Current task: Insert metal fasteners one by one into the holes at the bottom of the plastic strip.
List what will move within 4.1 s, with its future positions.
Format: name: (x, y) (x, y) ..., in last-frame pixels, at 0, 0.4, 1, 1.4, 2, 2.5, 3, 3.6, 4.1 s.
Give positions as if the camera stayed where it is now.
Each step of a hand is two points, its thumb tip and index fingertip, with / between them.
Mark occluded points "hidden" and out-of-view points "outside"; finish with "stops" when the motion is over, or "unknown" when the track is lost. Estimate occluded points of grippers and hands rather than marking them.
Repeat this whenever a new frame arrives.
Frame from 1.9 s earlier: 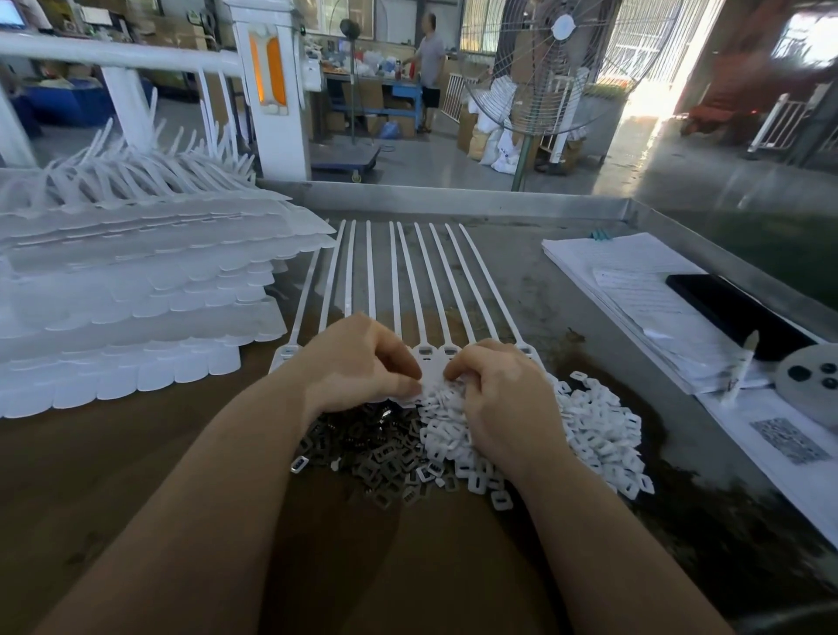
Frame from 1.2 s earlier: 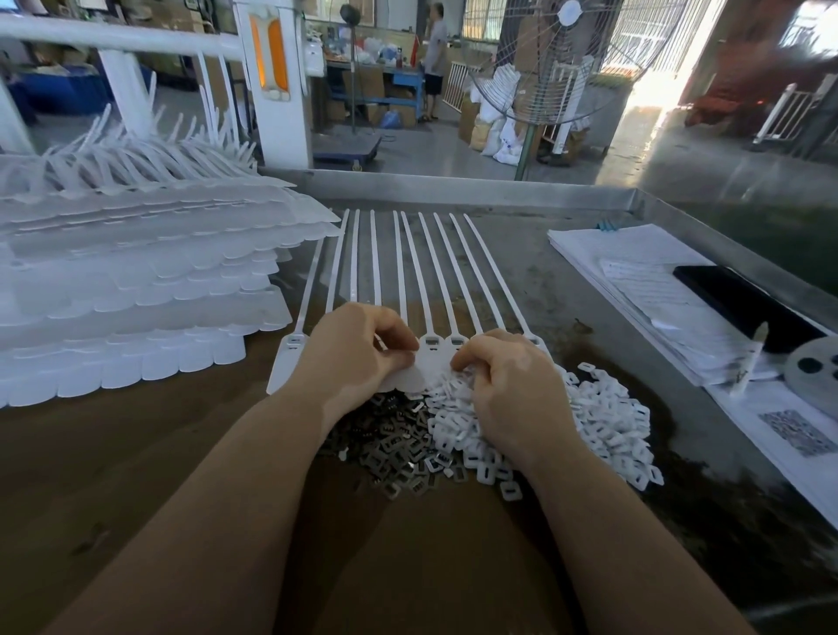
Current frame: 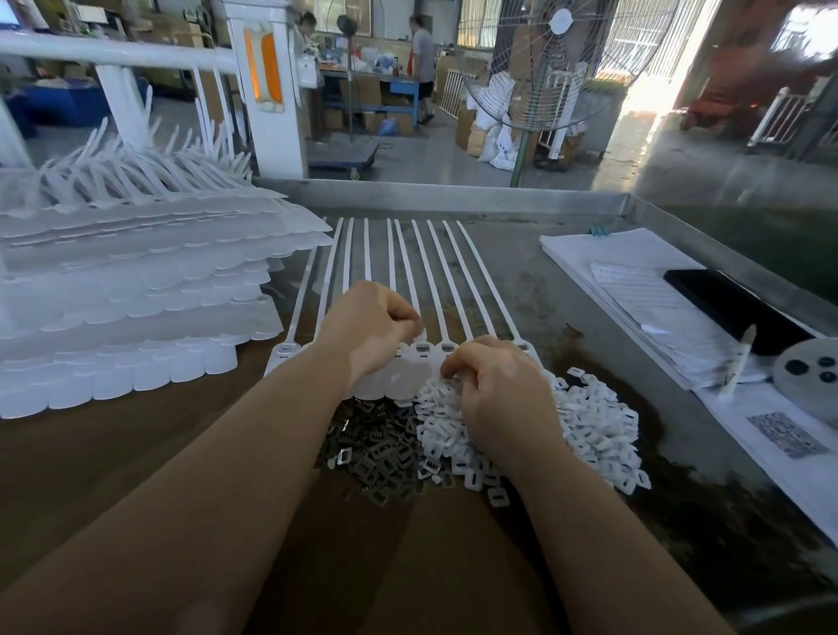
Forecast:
left hand: (424, 322)/(427, 321) (429, 337)/(429, 336) (433, 346)/(419, 326) (431, 342)/(422, 329) (411, 336)/(420, 329) (426, 382)/(440, 375) (433, 367)/(433, 371) (430, 351)/(432, 354) (441, 329)/(443, 335)
right hand: (463, 365)/(443, 370) (463, 367)/(444, 370) (462, 366)/(444, 367) (462, 362)/(444, 367) (482, 359)/(458, 361) (482, 363)/(456, 360) (481, 363)/(455, 363) stops

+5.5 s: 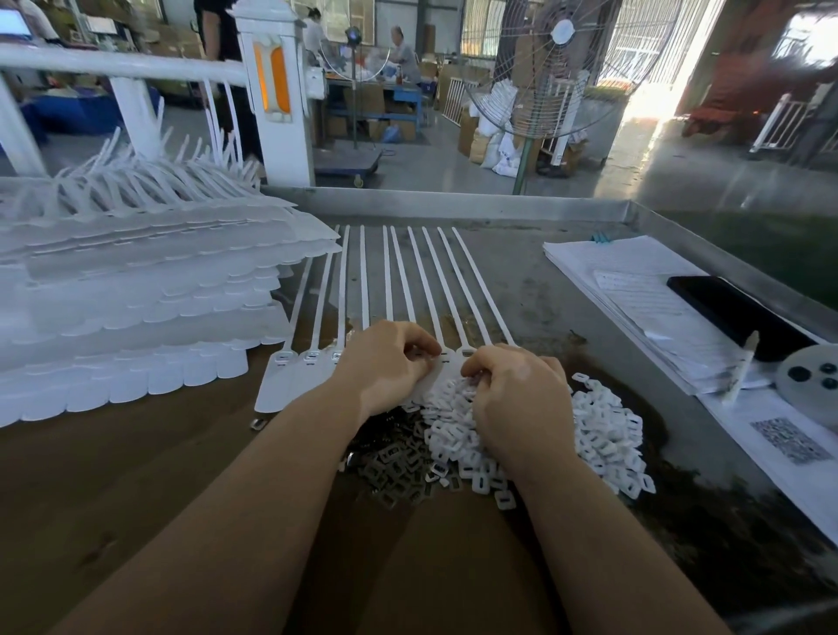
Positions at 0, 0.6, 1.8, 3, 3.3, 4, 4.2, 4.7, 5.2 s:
left hand: (433, 354)/(446, 346) (429, 372)/(439, 360) (419, 377)/(430, 368) (427, 375)/(436, 357) (426, 375)/(434, 357) (401, 364)/(399, 347) stops
right hand: (491, 379)/(466, 373) (489, 375)/(463, 371) (471, 371)/(451, 372) (435, 377)/(423, 369) (433, 382)/(421, 369) (453, 360)/(449, 361) stops

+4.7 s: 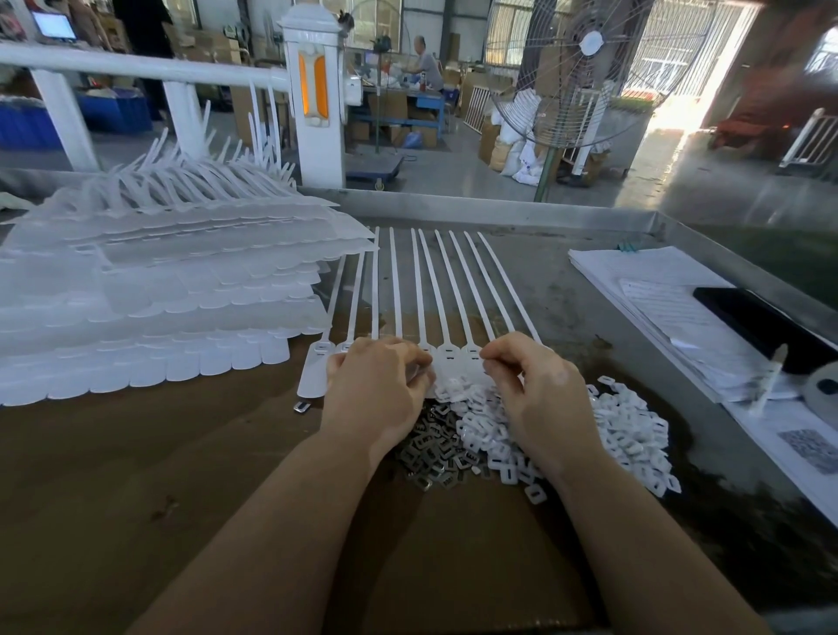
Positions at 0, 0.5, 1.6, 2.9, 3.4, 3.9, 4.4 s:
right hand: (487, 357)/(481, 355) (487, 358)/(481, 357) (477, 368)/(471, 368) (494, 355)/(486, 354) (512, 344)/(489, 333) (515, 332)/(507, 328) (500, 337)/(492, 342)

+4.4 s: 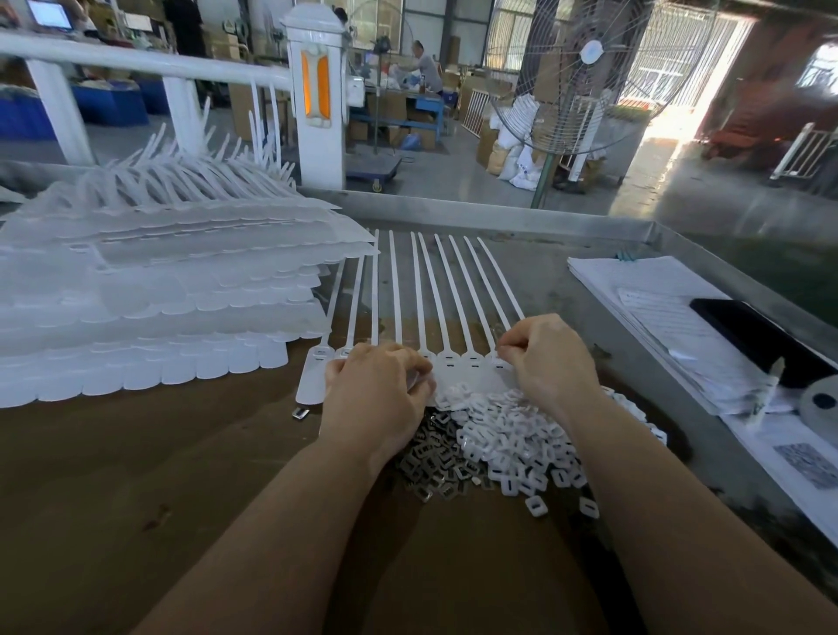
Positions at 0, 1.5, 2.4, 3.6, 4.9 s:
right hand: (501, 345)/(493, 349) (531, 376)/(498, 366) (485, 389)/(463, 392) (482, 384)/(472, 379) (508, 357)/(497, 357)

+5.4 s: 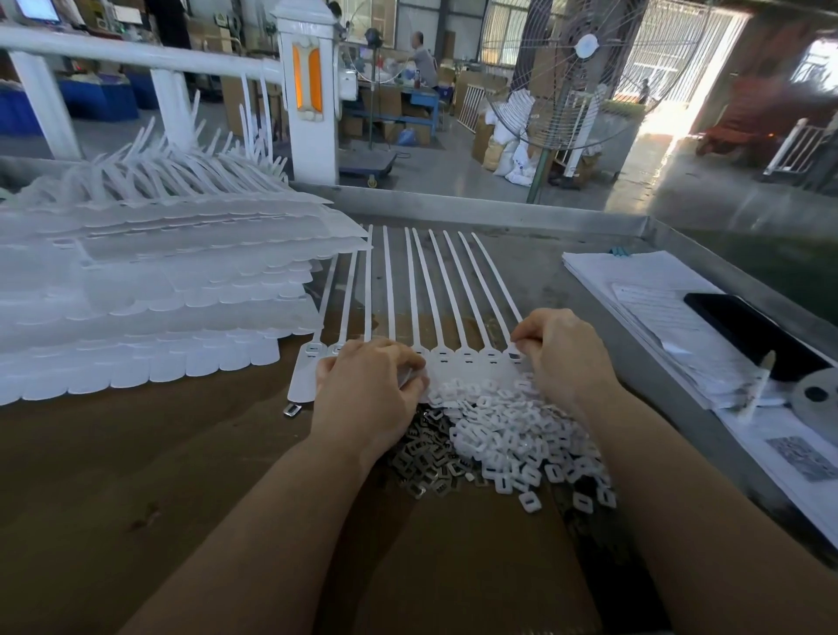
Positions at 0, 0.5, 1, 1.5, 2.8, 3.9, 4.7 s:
right hand: (523, 336)/(511, 339) (522, 334)/(509, 335) (522, 337)/(507, 343) (517, 344)/(508, 347) (515, 380)/(509, 383) (547, 346)/(539, 344) (545, 346)/(534, 344)

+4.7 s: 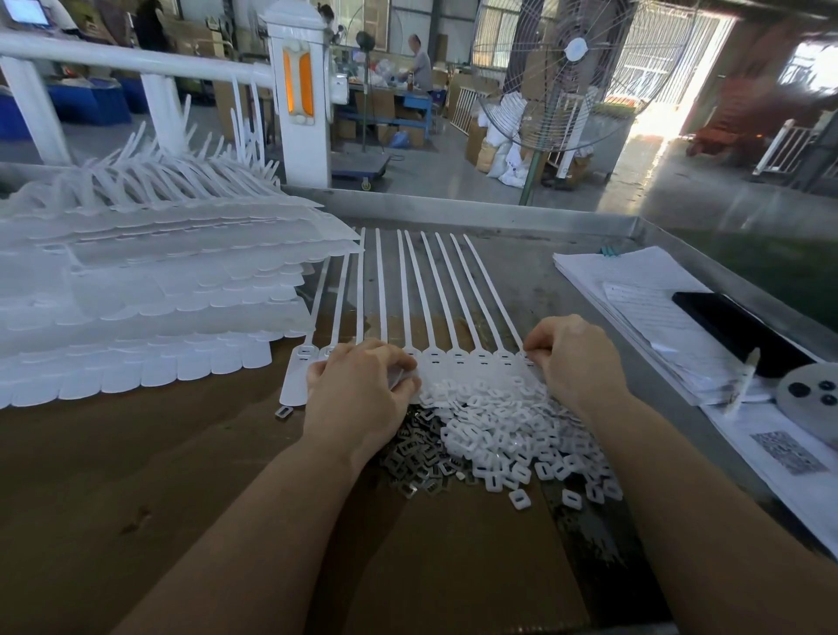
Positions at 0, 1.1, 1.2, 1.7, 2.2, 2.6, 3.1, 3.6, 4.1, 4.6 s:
left hand: (419, 365)/(416, 349) (419, 364)/(417, 350) (419, 364)/(417, 352) (420, 361)/(418, 349) (402, 359)/(419, 349) (405, 362)/(414, 352) (419, 365)/(422, 357) stops
right hand: (535, 347)/(524, 345) (535, 353)/(509, 339) (513, 344)/(487, 333) (461, 349)/(446, 344) (453, 367)/(441, 358) (453, 367)/(440, 360) (451, 378)/(436, 375) stops

